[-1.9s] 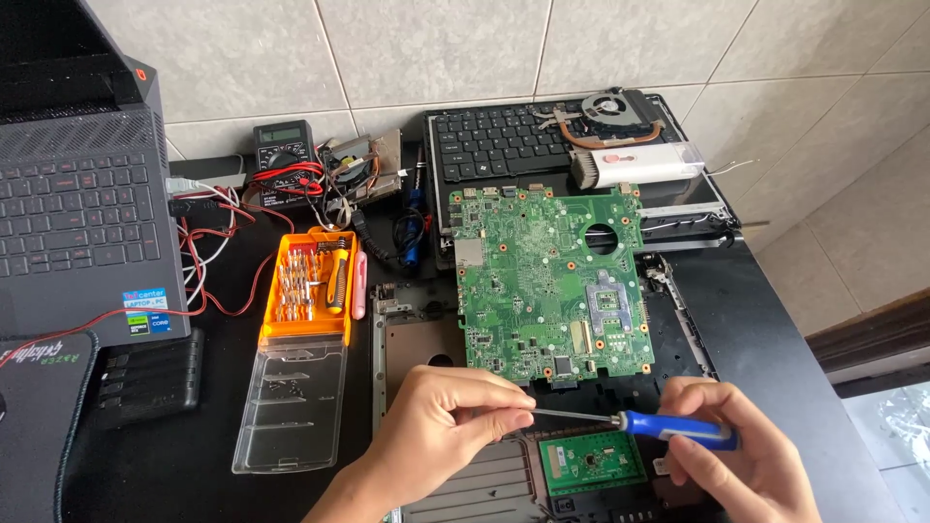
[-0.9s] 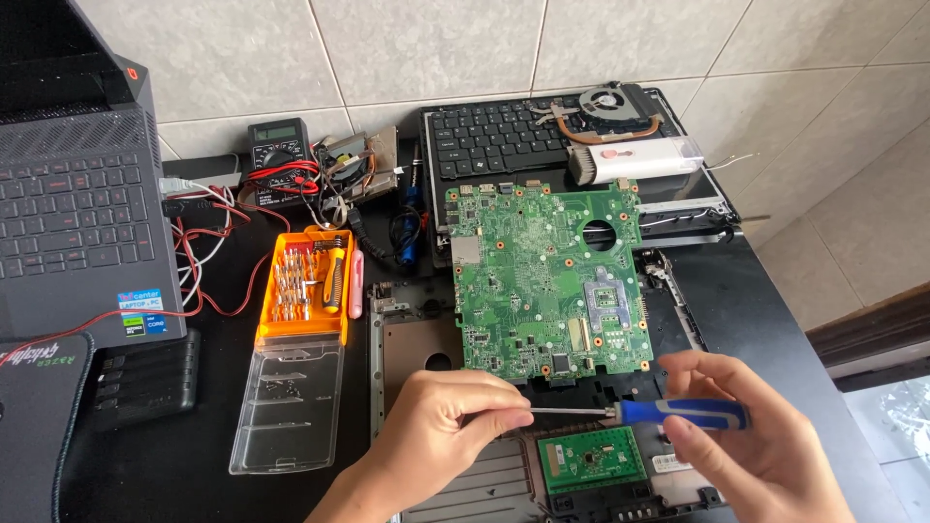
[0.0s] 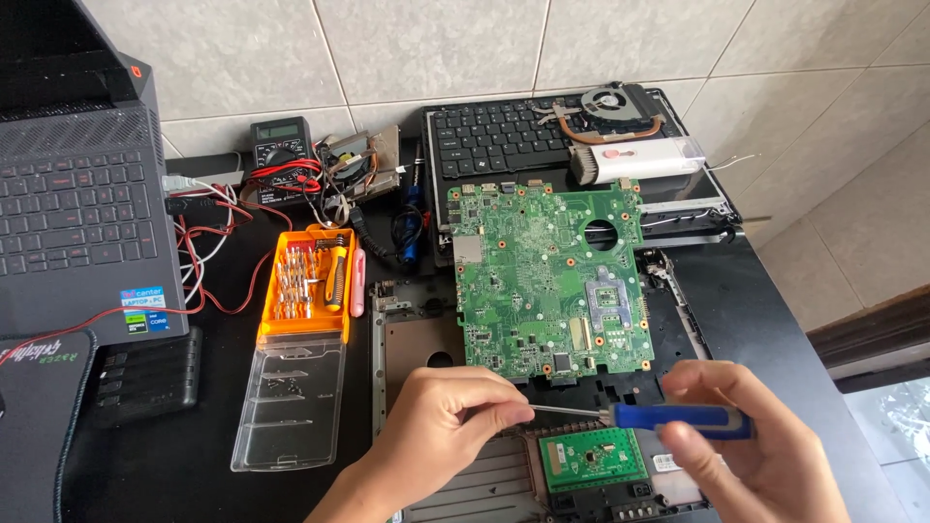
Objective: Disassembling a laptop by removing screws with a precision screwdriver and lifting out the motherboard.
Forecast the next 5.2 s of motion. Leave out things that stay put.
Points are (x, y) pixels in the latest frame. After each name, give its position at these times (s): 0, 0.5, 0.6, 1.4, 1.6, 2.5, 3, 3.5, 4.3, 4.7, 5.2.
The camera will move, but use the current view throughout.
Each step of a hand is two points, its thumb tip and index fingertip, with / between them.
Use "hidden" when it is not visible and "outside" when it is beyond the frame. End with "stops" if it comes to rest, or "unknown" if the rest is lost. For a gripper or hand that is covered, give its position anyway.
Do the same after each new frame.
blue-handled screwdriver: (645, 417) (666, 407) (679, 398) (649, 377) (645, 378) (598, 380) (599, 386) (602, 382) (606, 394) (609, 390) (602, 385)
left hand: (530, 413)/(533, 414) (534, 421)/(537, 387) (523, 399)/(530, 371) (480, 358)/(456, 303) stops
right hand: (663, 414)/(663, 399) (693, 411)/(698, 393) (707, 404)/(718, 381) (654, 395)/(660, 360) (649, 393)/(657, 364) (591, 398)/(564, 340) (589, 399)/(568, 343) (587, 401)/(583, 346) (609, 413)/(578, 363) (607, 413)/(580, 347) (604, 409)/(606, 394)

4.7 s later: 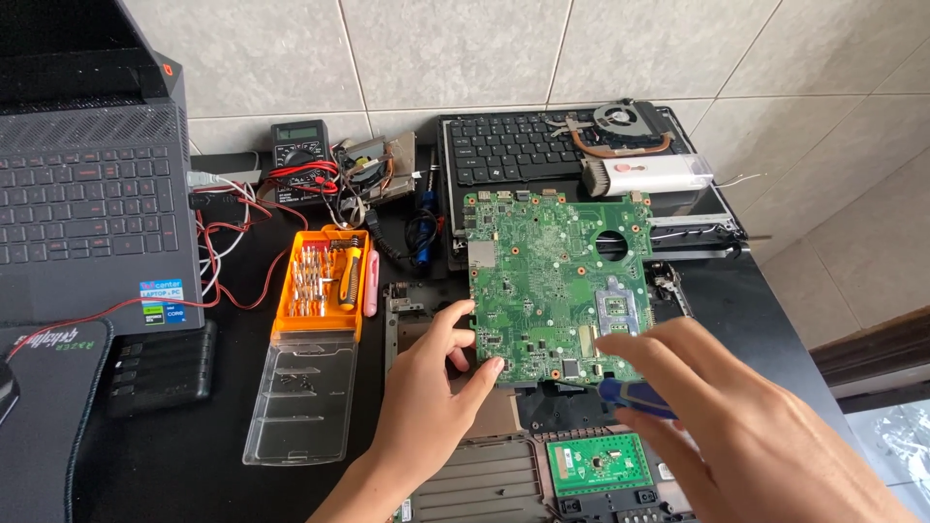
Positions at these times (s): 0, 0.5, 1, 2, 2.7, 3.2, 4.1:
right hand: (620, 416)/(594, 351) (616, 412)/(618, 397) (614, 408)/(622, 387) (614, 411)/(613, 391) (613, 403)/(622, 383) stops

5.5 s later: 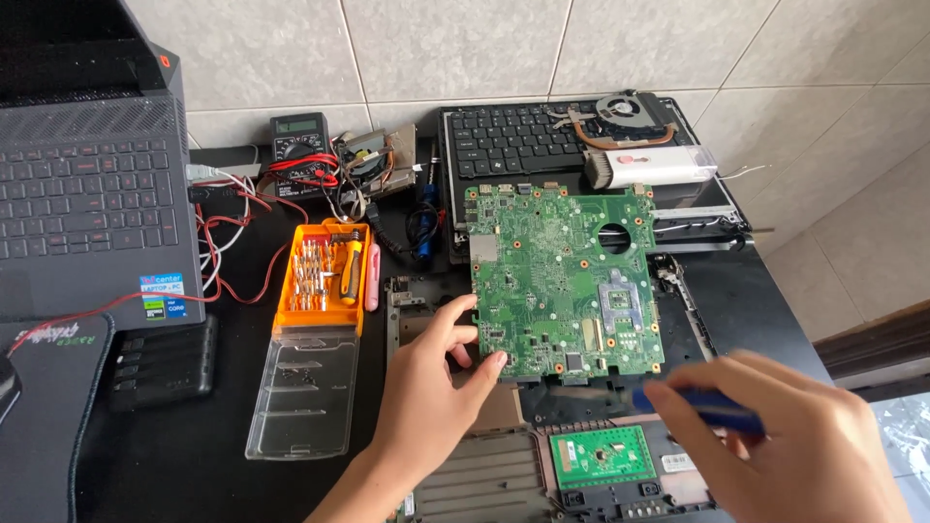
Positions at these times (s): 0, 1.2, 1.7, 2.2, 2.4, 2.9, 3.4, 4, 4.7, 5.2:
blue-handled screwdriver: (671, 402) (655, 401) (651, 404) (652, 403) (652, 406) (651, 408) (653, 413) (664, 419) (667, 418) (706, 399)
left hand: (500, 359)/(473, 296) (530, 391)/(541, 375) (554, 410)/(562, 394) (550, 402)/(549, 398) (552, 404)/(546, 401) (552, 410)/(543, 410) (546, 420)/(532, 420) (553, 422)/(535, 421) (557, 423)/(543, 421) (561, 434)/(558, 386)
right hand: (651, 401)/(662, 404) (682, 380)/(665, 402) (676, 387)/(662, 405) (675, 388)/(666, 407) (676, 390)/(664, 409) (671, 392)/(663, 414) (678, 420)/(672, 405) (695, 415)/(692, 397) (691, 428)/(690, 398) (734, 413)/(745, 375)

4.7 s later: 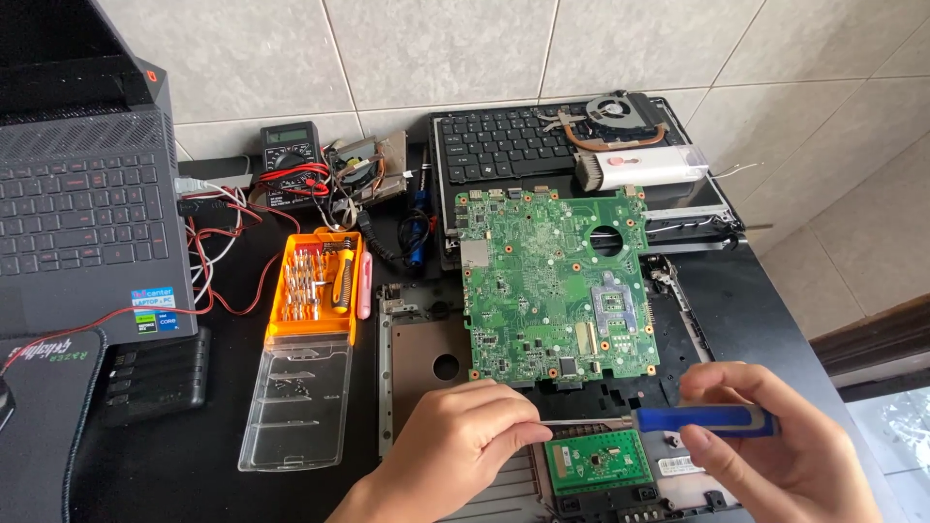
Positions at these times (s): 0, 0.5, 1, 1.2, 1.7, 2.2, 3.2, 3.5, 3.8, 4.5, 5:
blue-handled screwdriver: (661, 420) (699, 400) (722, 380) (718, 380) (713, 381) (700, 388) (657, 395) (661, 388) (657, 394) (659, 388) (658, 387)
left hand: (549, 430)/(534, 428) (552, 441)/(548, 392) (513, 381)/(517, 360) (512, 380)/(515, 363) (509, 379)/(514, 372) (509, 377)/(512, 366) (492, 367)/(484, 322) stops
right hand: (685, 431)/(684, 399) (727, 414)/(738, 375) (724, 395)/(740, 364) (721, 393)/(735, 365) (715, 394)/(730, 368) (698, 401)/(711, 370) (628, 425)/(625, 310) (627, 398)/(640, 334) (646, 412)/(626, 326) (634, 406)/(631, 332) (633, 407)/(628, 327)

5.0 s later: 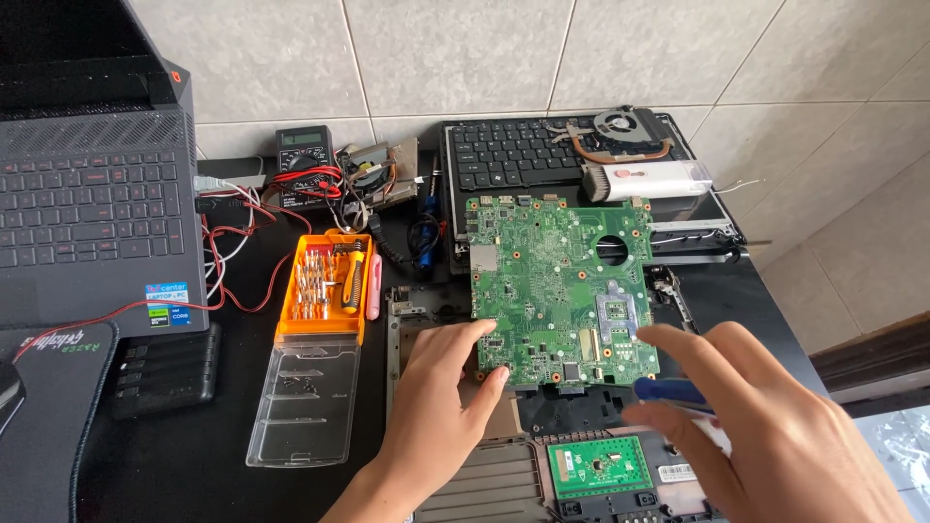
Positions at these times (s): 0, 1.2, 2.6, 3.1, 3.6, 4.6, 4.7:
right hand: (638, 410)/(634, 332) (652, 399)/(663, 390) (648, 419)/(640, 420) (643, 397)/(656, 408) (642, 403)/(645, 426) (645, 404)/(647, 429) (644, 396)/(655, 422)

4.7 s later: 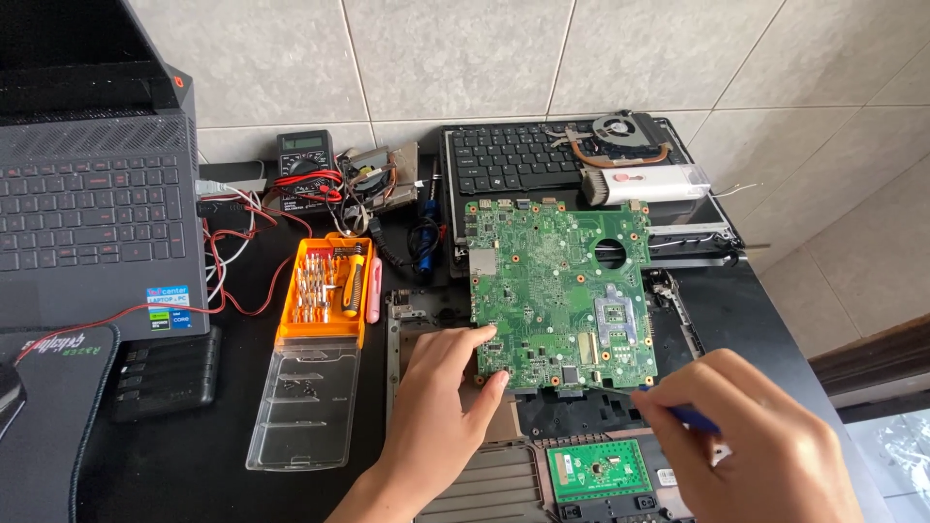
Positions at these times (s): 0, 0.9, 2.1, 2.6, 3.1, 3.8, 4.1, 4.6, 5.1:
blue-handled screwdriver: (671, 408) (731, 392) (596, 443) stops
green laptop motherboard: (561, 296) (561, 296) (558, 294) (565, 287) (573, 278) (553, 326) (444, 264) (493, 282) (515, 286)
left hand: (501, 373)/(493, 330) (502, 374)/(494, 325) (475, 347)/(460, 306) (475, 348)/(457, 307) (542, 394)/(510, 320) (476, 375)/(516, 340) (430, 361)/(334, 374) (451, 335)/(460, 340) (464, 342)/(450, 383)
right hand: (643, 401)/(654, 427) (717, 390)/(726, 383) (656, 361)/(671, 322) (645, 300)/(615, 297) (661, 308)/(644, 304) (686, 374)/(650, 328) (650, 339)/(602, 312) (605, 356)/(574, 338) (625, 354)/(635, 351)

